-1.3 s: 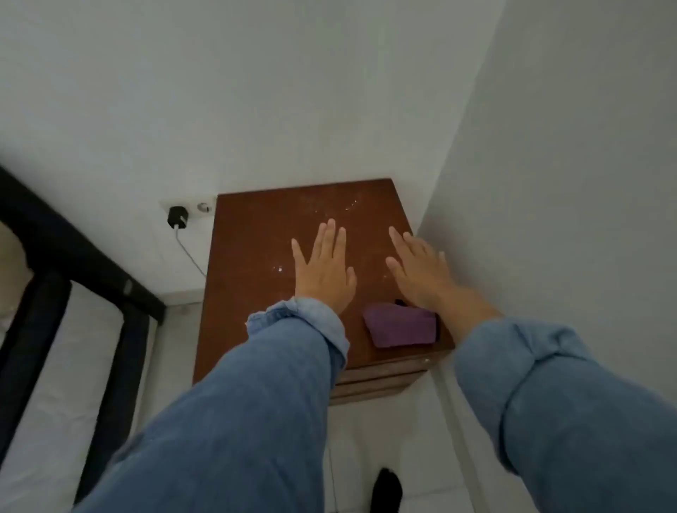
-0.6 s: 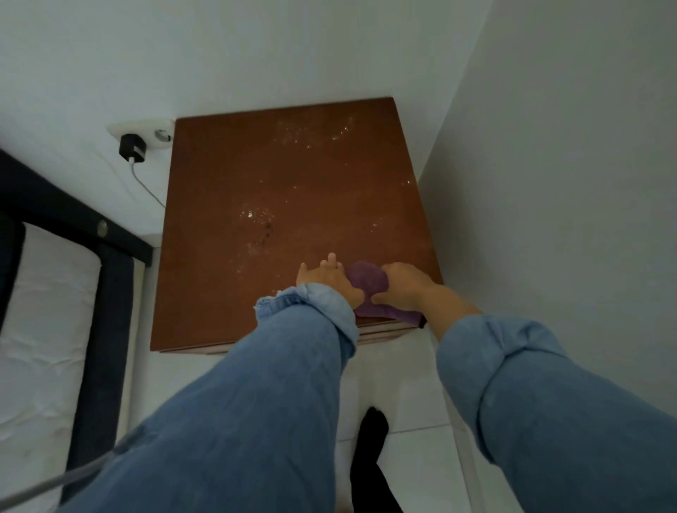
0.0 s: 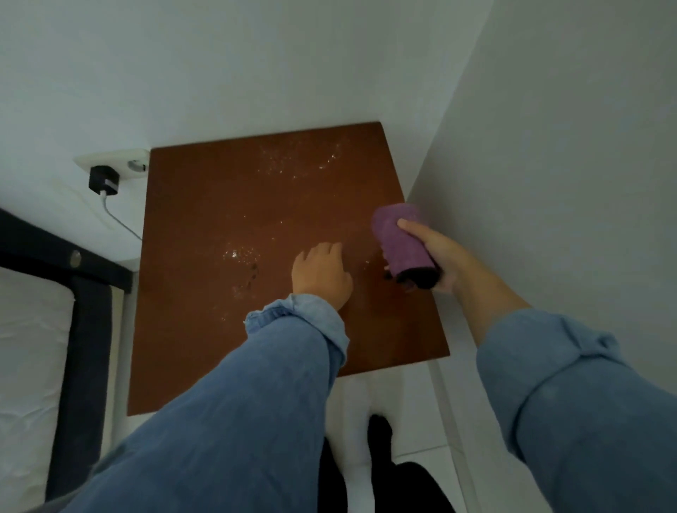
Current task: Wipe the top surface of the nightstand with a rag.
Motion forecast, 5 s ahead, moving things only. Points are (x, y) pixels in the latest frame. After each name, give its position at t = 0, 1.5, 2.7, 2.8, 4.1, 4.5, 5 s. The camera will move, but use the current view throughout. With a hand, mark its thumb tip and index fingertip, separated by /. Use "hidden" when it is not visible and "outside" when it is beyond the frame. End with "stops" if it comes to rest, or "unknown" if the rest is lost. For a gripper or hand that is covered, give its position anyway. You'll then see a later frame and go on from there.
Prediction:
purple rag with black edge: (405, 245) (391, 272) (394, 202) (378, 163) (359, 307) (370, 367) (341, 184)
left hand: (342, 269)/(339, 241) (346, 246)/(333, 202) (320, 228)/(312, 202) (317, 228)/(310, 204) (314, 223)/(307, 202) (316, 221)/(307, 204) (267, 227)/(260, 205)
right hand: (393, 225)/(388, 236) (403, 272)/(382, 253) (387, 193)/(381, 189) (373, 158)/(370, 147) (368, 305)/(349, 288) (371, 369)/(352, 362) (341, 172)/(350, 166)

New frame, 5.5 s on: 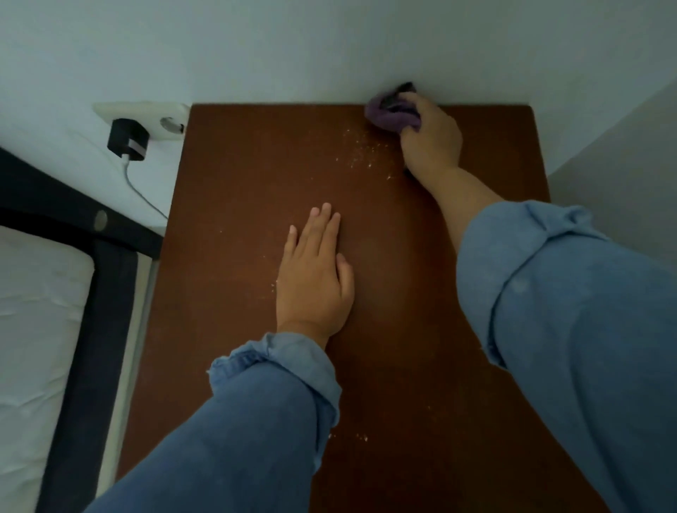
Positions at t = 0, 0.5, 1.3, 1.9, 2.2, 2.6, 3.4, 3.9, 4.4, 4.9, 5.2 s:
purple rag with black edge: (394, 110) (384, 266) outside (387, 126) (337, 103) (323, 202) (312, 481) outside (296, 143) (261, 132) (247, 265)
left hand: (338, 251)/(335, 211) (334, 252)/(333, 209) (335, 261)/(320, 217) (274, 249)/(263, 210) (272, 249)/(261, 207) (270, 250)/(261, 210) (269, 246)/(257, 207) (232, 266)/(227, 218) (203, 271)/(207, 233) stops
right hand: (406, 128)/(397, 97) (407, 273)/(377, 246) outside/(386, 499) (377, 133)/(387, 104) (338, 121)/(333, 94) (326, 205)/(315, 187) (331, 482)/(302, 460) outside/(347, 498) (304, 157)/(299, 117) (262, 135)/(252, 120) (259, 266)/(233, 248)

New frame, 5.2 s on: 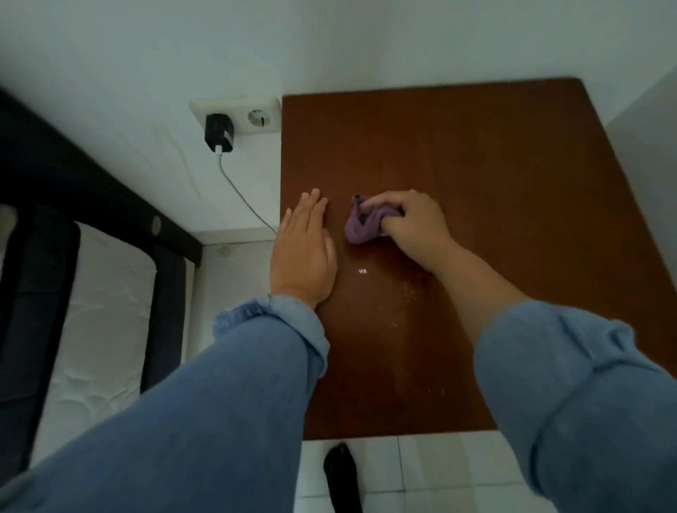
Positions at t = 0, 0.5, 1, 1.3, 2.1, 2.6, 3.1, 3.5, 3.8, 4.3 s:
purple rag with black edge: (369, 221) (404, 398) (425, 241) (375, 105) (306, 170) (312, 212) (339, 366) (380, 369) (314, 200) (288, 246)
left hand: (322, 228)/(322, 196) (323, 228)/(321, 194) (323, 232)/(320, 196) (323, 232)/(323, 198) (328, 240)/(319, 204) (366, 435)/(286, 341) (358, 433)/(269, 360) (355, 433)/(273, 351) (355, 439)/(277, 337) (351, 437)/(276, 338)
right hand: (380, 221)/(356, 206) (417, 398)/(388, 375) (427, 239)/(420, 230) (386, 116)/(371, 89) (327, 179)/(296, 160) (330, 218)/(303, 199) (365, 372)/(328, 348) (387, 376)/(348, 345) (328, 212)/(311, 178) (306, 250)/(272, 238)

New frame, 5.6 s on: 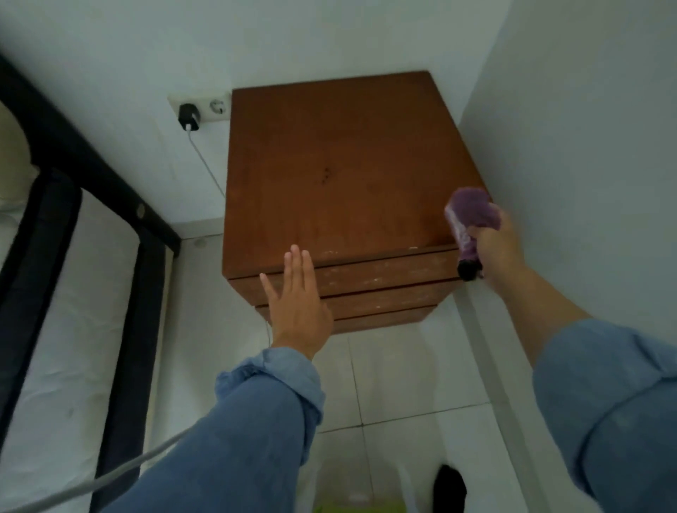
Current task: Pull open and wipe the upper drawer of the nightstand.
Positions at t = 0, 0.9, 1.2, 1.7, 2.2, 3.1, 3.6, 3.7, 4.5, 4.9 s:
purple rag with black edge: (471, 224) (401, 241) (353, 247) (291, 256) (246, 281) (473, 273) (479, 299) (484, 308) (518, 280) (390, 303)
wooden drawer with keyhole lock: (357, 276) (357, 276) (357, 276) (357, 276) (357, 276) (362, 276) (365, 301) (368, 305) (365, 314) (366, 319)
left hand: (319, 297)/(300, 247) (337, 315)/(303, 260) (312, 309)/(285, 254) (242, 292)/(229, 265) (223, 288)/(239, 281) (266, 289)/(243, 266) (271, 318)/(246, 300) (271, 326)/(245, 308) (287, 345)/(247, 306) (288, 350)/(246, 307)
right hand: (472, 235)/(474, 204) (417, 257)/(410, 227) (371, 261)/(362, 232) (308, 266)/(301, 237) (264, 285)/(245, 265) (478, 271)/(487, 249) (492, 296)/(510, 272) (494, 303)/(514, 281) (524, 285)/(524, 273) (394, 307)/(400, 277)

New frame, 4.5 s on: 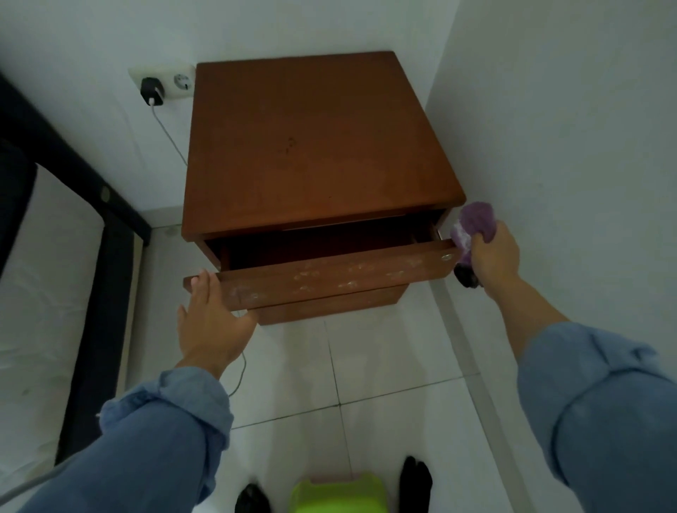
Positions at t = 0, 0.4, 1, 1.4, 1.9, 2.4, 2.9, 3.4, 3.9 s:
purple rag with black edge: (473, 235) (353, 262) (314, 269) (243, 276) (222, 281) (234, 262) (233, 251) (255, 290) (300, 239)
wooden drawer with keyhole lock: (330, 276) (330, 280) (335, 275) (338, 275) (340, 267) (333, 248) (333, 254) stops
left hand: (250, 305)/(208, 268) (251, 311)/(207, 268) (191, 303)/(184, 275) (188, 308)/(182, 281) (178, 289)/(187, 274) (185, 263)/(192, 244) (192, 261)/(196, 240) (216, 284)/(209, 258) (282, 301)/(273, 275)
right hand: (477, 238)/(478, 230) (356, 264)/(362, 237) (313, 274)/(323, 244) (253, 284)/(248, 251) (236, 290)/(217, 272) (245, 262)/(222, 248) (243, 262)/(223, 240) (266, 298)/(249, 286) (305, 248)/(297, 230)

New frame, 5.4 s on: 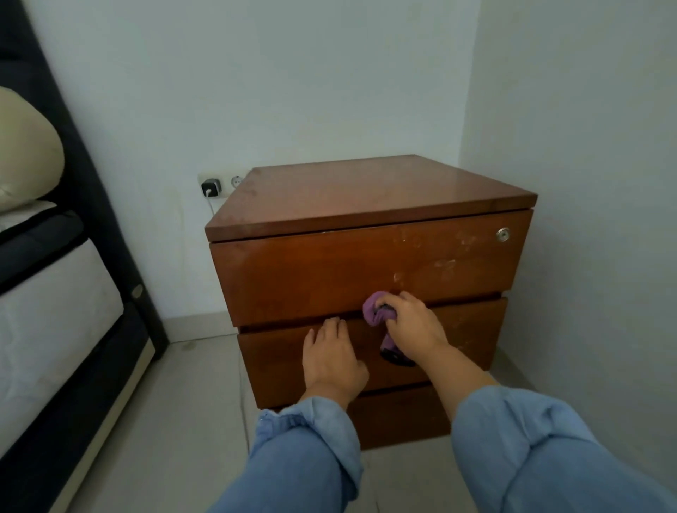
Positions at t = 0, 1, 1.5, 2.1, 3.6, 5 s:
purple rag with black edge: (383, 318) (418, 301) (415, 293) (445, 247) (490, 261) (438, 336)
left hand: (360, 354)/(344, 310) (394, 362)/(378, 306) (398, 358)/(379, 306) (419, 350)/(402, 301) (423, 356)/(402, 301) (294, 349)/(285, 318)
right hand: (389, 314)/(376, 306) (421, 295)/(410, 287) (422, 283)/(416, 284) (450, 241)/(440, 234) (497, 257)/(488, 249) (435, 327)/(445, 303)

